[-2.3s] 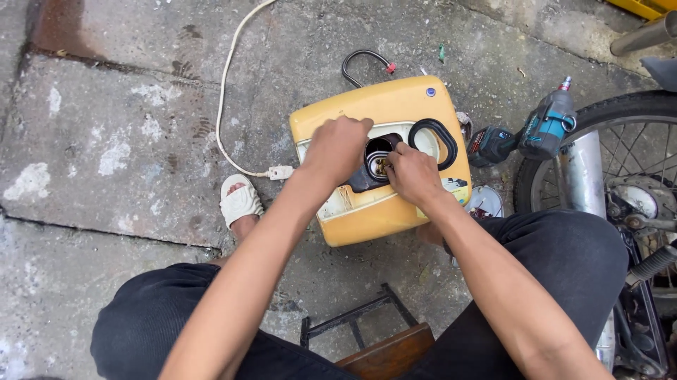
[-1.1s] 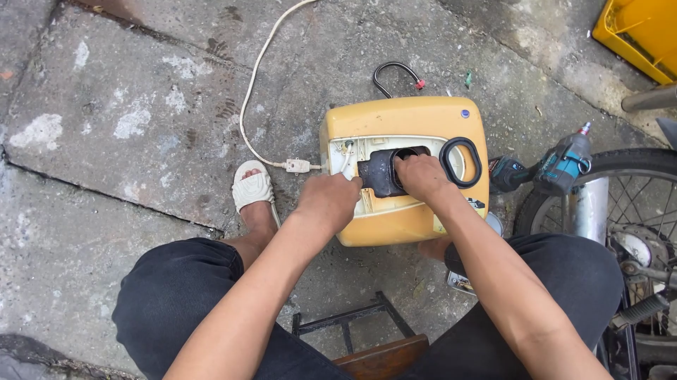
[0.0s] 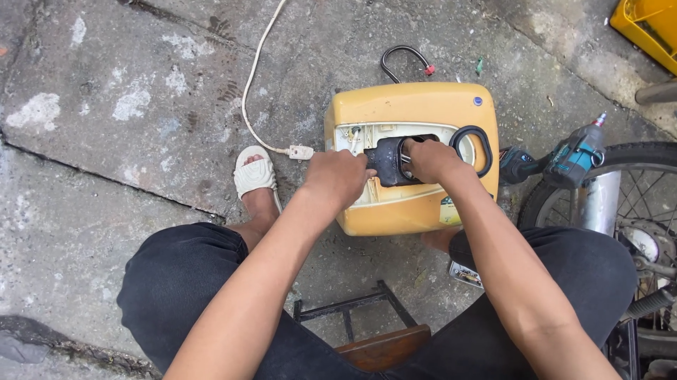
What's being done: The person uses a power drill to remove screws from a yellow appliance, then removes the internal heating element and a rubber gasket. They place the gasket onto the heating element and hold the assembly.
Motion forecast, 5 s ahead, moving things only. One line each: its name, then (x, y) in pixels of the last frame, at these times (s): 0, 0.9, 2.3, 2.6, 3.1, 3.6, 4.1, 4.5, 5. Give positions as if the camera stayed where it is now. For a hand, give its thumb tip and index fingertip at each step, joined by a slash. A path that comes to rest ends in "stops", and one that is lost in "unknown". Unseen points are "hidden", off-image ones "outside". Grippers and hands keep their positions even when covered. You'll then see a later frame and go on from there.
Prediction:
left hand: (369, 175)/(357, 167) (380, 173)/(370, 165) (384, 185)/(373, 176) (382, 189)/(372, 181) (384, 189)/(374, 182) (384, 188)/(373, 180) (386, 189)/(377, 181) stops
right hand: (406, 166)/(409, 154) (422, 154)/(413, 152) (418, 161)/(416, 146) (420, 155)/(413, 141) (418, 159)/(414, 150) (417, 157)/(414, 149) (414, 161)/(412, 153) stops

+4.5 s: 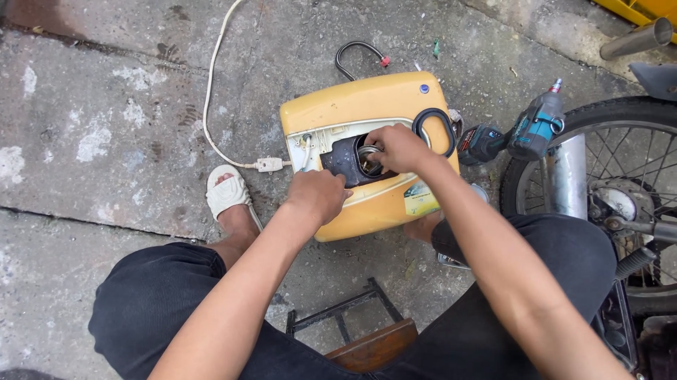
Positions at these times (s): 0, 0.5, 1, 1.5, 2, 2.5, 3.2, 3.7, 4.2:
metal heating element: (368, 158) (369, 157) (370, 157) (367, 158) (370, 158) (381, 152) (367, 157) (366, 160) (378, 156)
left hand: (346, 193)/(337, 185) (346, 193)/(337, 185) (343, 196)/(335, 186) (342, 195)/(334, 187) (360, 167)/(352, 157) (371, 157)/(361, 154) (355, 155)/(346, 153) (352, 161)/(348, 158) (377, 169)/(364, 161)
right hand: (372, 157)/(368, 150) (370, 153)/(371, 144) (374, 159)/(375, 155) (378, 159)/(371, 163) (379, 152)/(376, 155) (394, 150)/(387, 142) (455, 163)/(444, 147) (448, 155)/(437, 138) (447, 153)/(440, 138)

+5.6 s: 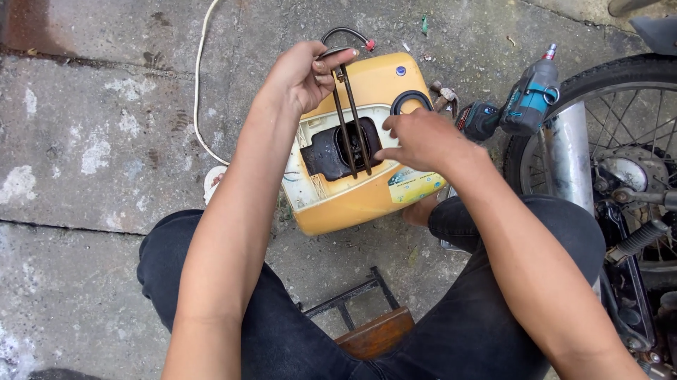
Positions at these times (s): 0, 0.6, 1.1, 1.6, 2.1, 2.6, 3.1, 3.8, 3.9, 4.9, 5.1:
metal heating element: (347, 111) (317, 37) (289, 21) (311, 2) (301, 23) (318, 30) (353, 57) (344, 51) (340, 50) (172, 63) (167, 72)
black rubber gasket: (411, 109) (411, 109) (411, 109) (411, 109) (411, 109) (411, 109) (411, 109) (411, 109) (411, 109) (410, 105) (397, 109)
left hand: (326, 54)/(326, 53) outside (180, 23)/outside (216, 5)/outside (199, 12)/(215, 12) (223, 35)/(244, 22) (217, 6)/(263, 5) (227, 14)/(274, 1) (208, 5)/outside (149, 4)/(179, 11) (155, 23)/(171, 2)
right hand: (378, 157)/(385, 134) (408, 100)/(412, 83) (400, 33)/outside (407, 13)/outside (403, 21)/outside outside outside/(436, 4) (414, 15)/(407, 3) outside/(400, 2) (394, 139)/(409, 119) (392, 130)/(400, 106)

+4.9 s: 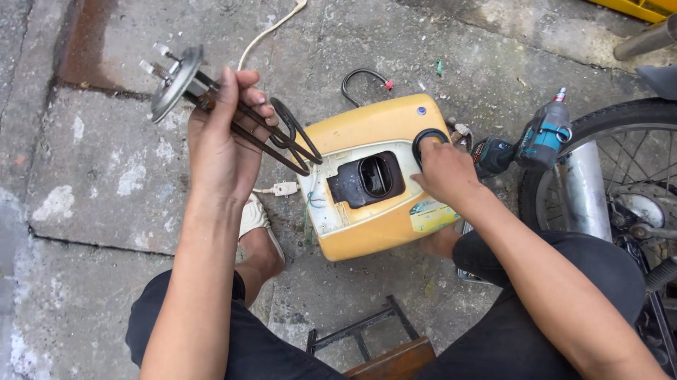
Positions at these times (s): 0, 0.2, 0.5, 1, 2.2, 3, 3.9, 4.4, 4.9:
metal heating element: (241, 118) (235, 124) (275, 141) (320, 139) (241, 170) (252, 182) (266, 196) (249, 217) (274, 224)
black rubber gasket: (429, 146) (419, 149) (394, 111) (351, 120) (267, 133) (282, 142) (285, 163) (264, 182) (265, 167)
white power cord: (259, 191) (259, 191) (259, 191) (259, 191) (211, 145) (207, 155) (221, 147) stops
left hand: (232, 75)/(251, 78) (234, 88)/(244, 70) (277, 82)/(298, 71) (339, 100)/(347, 92) (305, 158)/(282, 135) (315, 160)/(293, 154) (325, 187)/(305, 171) (279, 207)/(275, 205) (301, 203)/(297, 206)
right hand: (414, 175)/(428, 158) (413, 168)/(421, 146) (389, 130)/(390, 118) (347, 109)/(350, 122) (309, 193)/(320, 203) (330, 244)/(333, 266) (365, 295)/(361, 268) (447, 250)/(441, 230) (470, 242)/(460, 222)

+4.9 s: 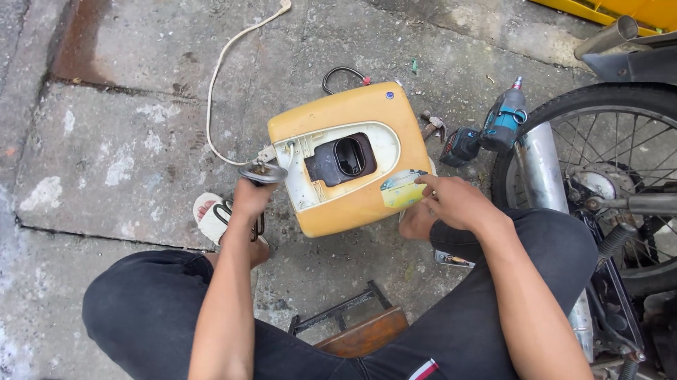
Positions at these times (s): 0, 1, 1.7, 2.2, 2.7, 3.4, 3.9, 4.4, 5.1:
metal heating element: (252, 195) (220, 94) (210, 95) (226, 95) (247, 104) (288, 97) (274, 83) (269, 94) (275, 99)
black rubber gasket: (242, 138) (238, 73) (228, 75) (243, 76) (265, 72) (340, 65) (343, 47) (326, 39) (332, 63)
left hand: (277, 175)/(274, 179) (220, 47)/(229, 47) (209, 49)/(220, 51) (231, 51)/(235, 52) (238, 48)/(257, 56) (301, 60)/(306, 50) (306, 66)/(299, 50) (286, 53)/(284, 30) (291, 58)/(293, 45)
right hand: (427, 199)/(419, 185) (318, 155)/(334, 153) (337, 130)/(336, 152) (362, 115)/(341, 136) (372, 112)/(370, 113) (362, 70)/(365, 68) (366, 44)/(363, 40) (347, 51)/(339, 54) (365, 56)/(365, 47)

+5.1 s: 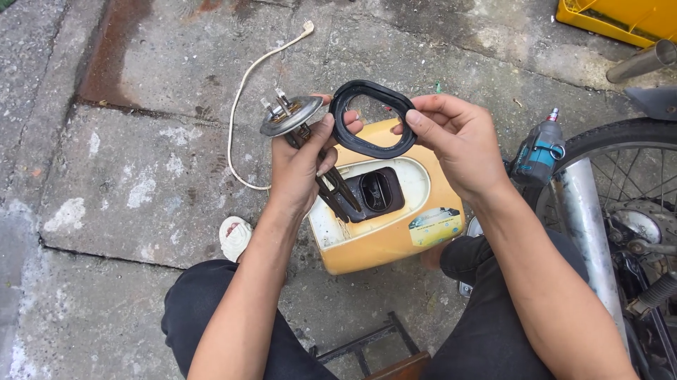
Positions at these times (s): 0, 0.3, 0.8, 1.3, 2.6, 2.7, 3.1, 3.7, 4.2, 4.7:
metal heating element: (312, 156) (314, 155) (312, 158) (312, 157) (323, 151) (321, 152) (318, 144) (313, 142) (329, 161) (301, 149)
black rubber gasket: (373, 119) (374, 123) (374, 133) (374, 133) (371, 111) (347, 143) (334, 142) (326, 137) (348, 136) (368, 109)
left hand: (331, 117)/(333, 100) (337, 118)/(341, 104) (337, 115)/(341, 120) (336, 119)/(340, 128) (354, 152)/(356, 151) (356, 152)/(357, 155) (349, 144)/(348, 141) (337, 131)/(326, 121) (326, 131)/(309, 118) (310, 113)/(281, 93)
right hand: (410, 114)/(409, 103) (412, 115)/(403, 107) (410, 116)/(396, 116) (409, 119)/(396, 113) (397, 137)/(411, 126) (369, 168)/(370, 171) (350, 184)/(342, 191) (356, 163)/(353, 155) (368, 155)/(365, 141) (379, 148)/(373, 132)

